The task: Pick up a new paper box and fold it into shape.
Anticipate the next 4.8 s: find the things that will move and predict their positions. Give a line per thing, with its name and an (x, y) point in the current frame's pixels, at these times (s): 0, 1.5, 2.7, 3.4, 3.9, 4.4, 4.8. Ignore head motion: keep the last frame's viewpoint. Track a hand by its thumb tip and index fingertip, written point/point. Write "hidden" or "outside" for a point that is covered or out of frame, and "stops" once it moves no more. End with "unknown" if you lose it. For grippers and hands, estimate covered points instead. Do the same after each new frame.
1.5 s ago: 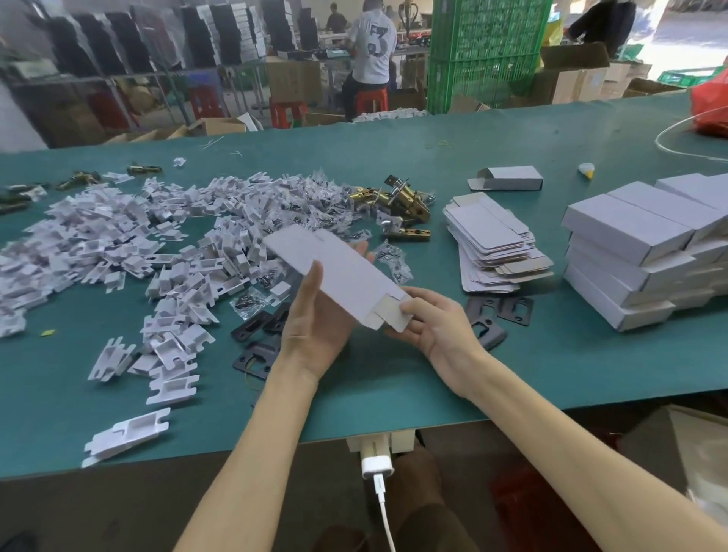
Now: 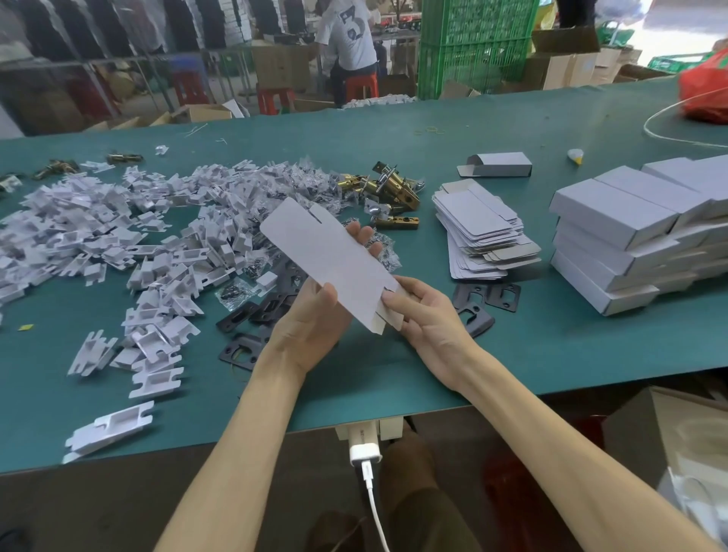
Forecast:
white paper box: (330, 264) (327, 260) (335, 265) (348, 264) (355, 277) (369, 295) (381, 298)
left hand: (369, 282)/(368, 246) (363, 272)/(362, 242) (346, 272)/(365, 247) (359, 258)/(369, 261) (350, 274)/(360, 273) (357, 272)/(367, 275) (367, 269)/(353, 249)
right hand: (382, 296)/(381, 282) (380, 293)/(380, 281) (369, 295)/(381, 279) (373, 292)/(383, 277) (392, 283)/(388, 315) (398, 280)/(392, 311) (396, 279)/(392, 260)

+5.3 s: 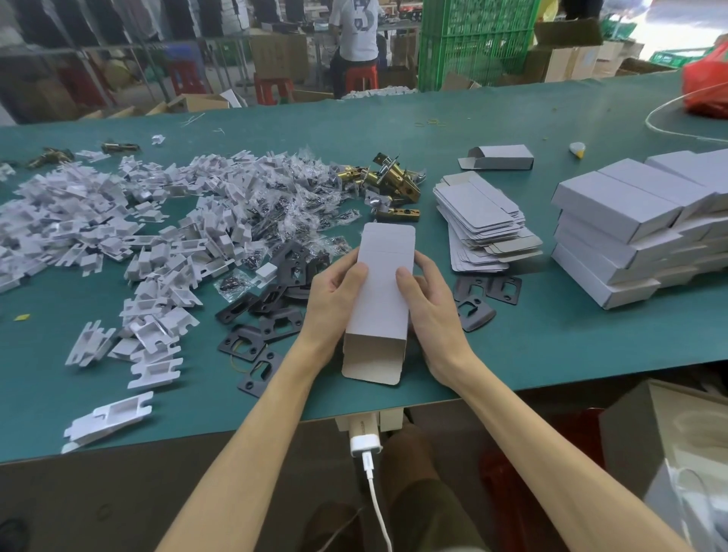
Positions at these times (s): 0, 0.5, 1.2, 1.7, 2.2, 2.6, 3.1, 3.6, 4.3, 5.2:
white paper box: (380, 300) (380, 305) (386, 311) (386, 312) (387, 316) (385, 318) (388, 321) (341, 284) (388, 255) (391, 268)
left hand: (362, 266)/(378, 248) (362, 265)/(364, 255) (366, 270)/(371, 248) (367, 270)/(371, 254) (369, 267)/(372, 259) (383, 269)/(380, 258) (379, 268)/(384, 261) (305, 243)/(304, 244) (348, 259)/(342, 232) (338, 245)/(346, 255)
right hand: (399, 268)/(402, 250) (398, 273)/(395, 263) (400, 273)/(392, 265) (398, 272)/(393, 264) (399, 273)/(393, 261) (397, 275)/(394, 263) (392, 273)/(406, 270) (352, 304)/(360, 290) (414, 260)/(425, 254) (410, 263)/(402, 265)

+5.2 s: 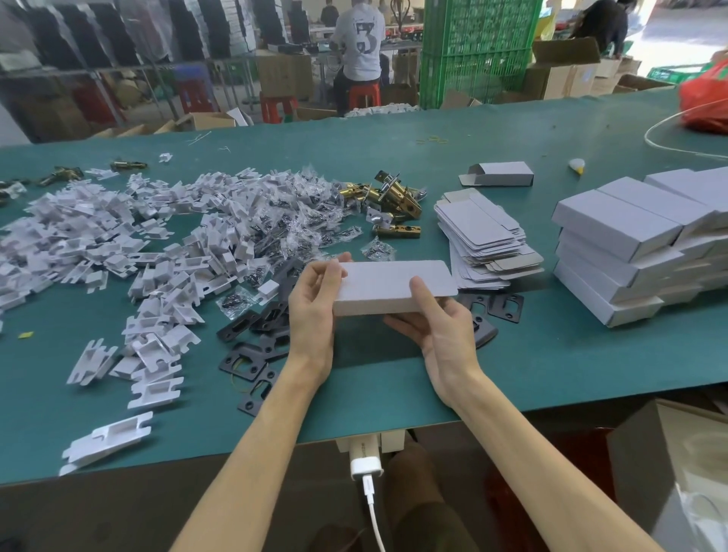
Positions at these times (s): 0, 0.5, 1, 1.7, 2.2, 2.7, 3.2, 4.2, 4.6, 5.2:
white paper box: (394, 287) (396, 290) (395, 289) (397, 287) (400, 284) (400, 286) (397, 287) (399, 283) (363, 267) (407, 280)
left hand: (340, 264)/(348, 274) (336, 269)/(351, 273) (328, 277)/(342, 269) (332, 277)/(345, 263) (338, 274)/(350, 260) (345, 280)/(344, 262) (351, 279)/(345, 261) (352, 281)/(363, 273) (318, 276)/(318, 253) (348, 270)/(380, 291)
right hand: (412, 282)/(404, 283) (404, 293)/(401, 288) (407, 291)/(401, 286) (409, 288)/(401, 282) (413, 286)/(403, 279) (410, 287)/(405, 278) (404, 292)/(399, 283) (400, 287)/(397, 283) (375, 309)/(413, 248) (388, 307)/(403, 278)

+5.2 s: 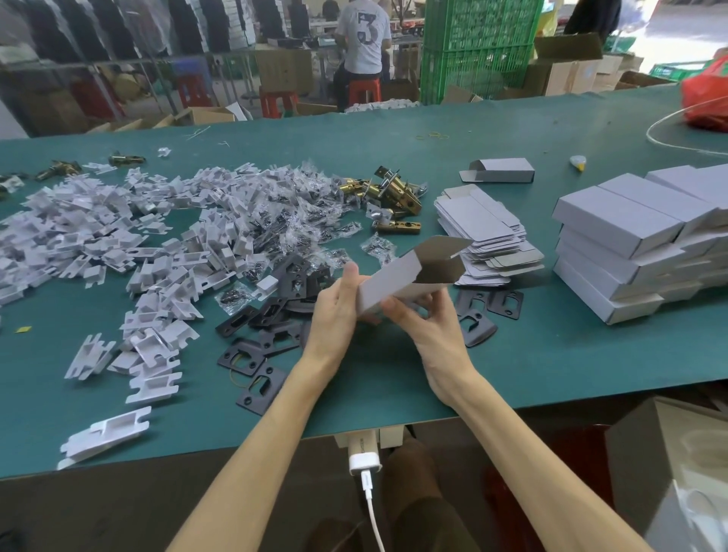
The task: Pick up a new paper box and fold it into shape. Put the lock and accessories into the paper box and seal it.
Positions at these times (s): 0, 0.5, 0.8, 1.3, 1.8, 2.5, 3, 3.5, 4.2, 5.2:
white paper box: (406, 277) (373, 283) (369, 280) (339, 271) (342, 271) (348, 263) (351, 261) (365, 269) (369, 276) (383, 294)
brass door latch: (398, 226) (398, 226) (398, 226) (398, 226) (398, 226) (389, 230) (399, 232) (424, 249) (405, 192) hidden
left hand: (347, 266)/(379, 287) (376, 271)/(374, 269) (369, 269)/(366, 264) (319, 256)/(336, 262) (316, 258)/(331, 256) (348, 263)/(342, 263) (349, 261)/(345, 260) (365, 271)/(354, 266) (377, 275)/(363, 262) (388, 293)/(375, 276)
right hand: (387, 303)/(402, 274) (377, 306)/(382, 283) (379, 307)/(389, 277) (394, 290)/(392, 279) (392, 280)/(394, 270) (402, 237)/(410, 231) (408, 228)/(418, 239) (410, 214)/(429, 224) (414, 156)/(421, 153) (358, 249)/(355, 251)

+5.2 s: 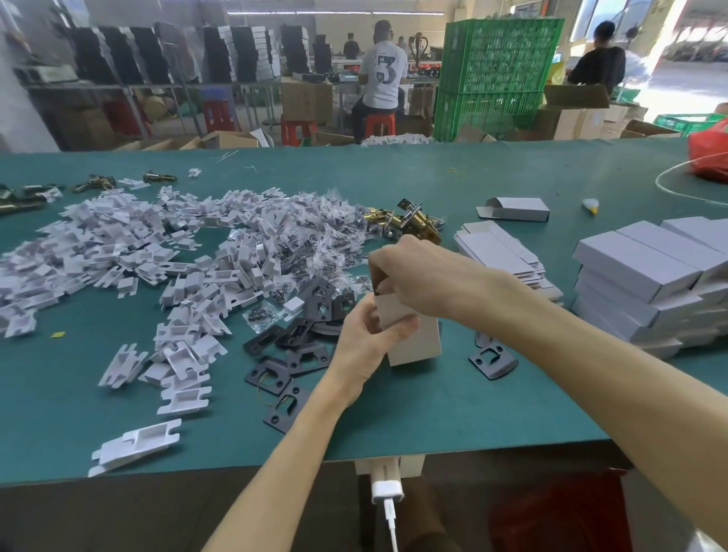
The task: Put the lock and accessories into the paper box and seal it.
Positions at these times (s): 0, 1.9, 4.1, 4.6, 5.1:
small clear bag of screws: (262, 315) hidden hidden (251, 281) (329, 249)
right hand: (390, 278)/(387, 280) (246, 354)/(266, 324) (257, 344)/(246, 335) (241, 332)/(247, 321) (333, 244)/(331, 236)

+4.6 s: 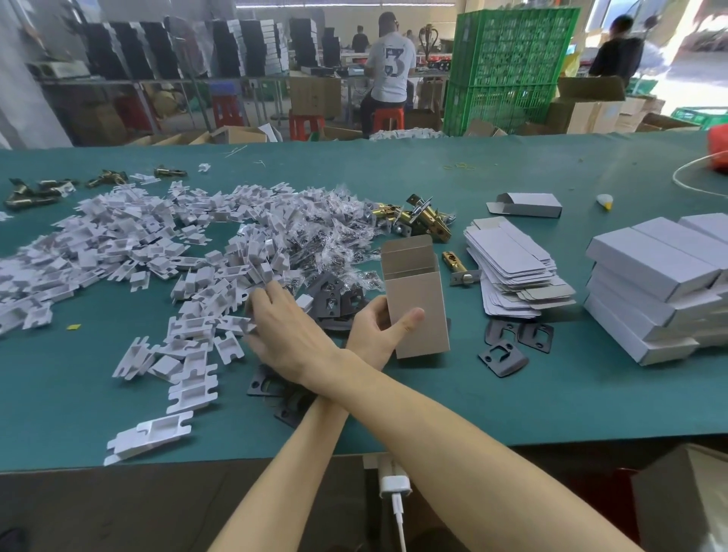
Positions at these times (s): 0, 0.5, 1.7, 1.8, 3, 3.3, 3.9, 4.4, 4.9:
white paper box: hidden (419, 312) (422, 311) (421, 314) (426, 299) (425, 301) stops
small clear bag of screws: (260, 277) (338, 245) hidden hidden hidden hidden hidden hidden hidden
black strike plate: hidden (293, 349) (293, 349) (293, 349) (287, 352) (290, 345) (287, 322) (340, 265) (419, 262)
right hand: (251, 327)/(257, 316) (343, 240)/(340, 231) (374, 261)/(388, 250) (344, 274)/(355, 257) (272, 344)/(291, 313) (286, 359)/(301, 322) (289, 320)/(299, 306) (348, 269)/(340, 251) (420, 261)/(420, 247)

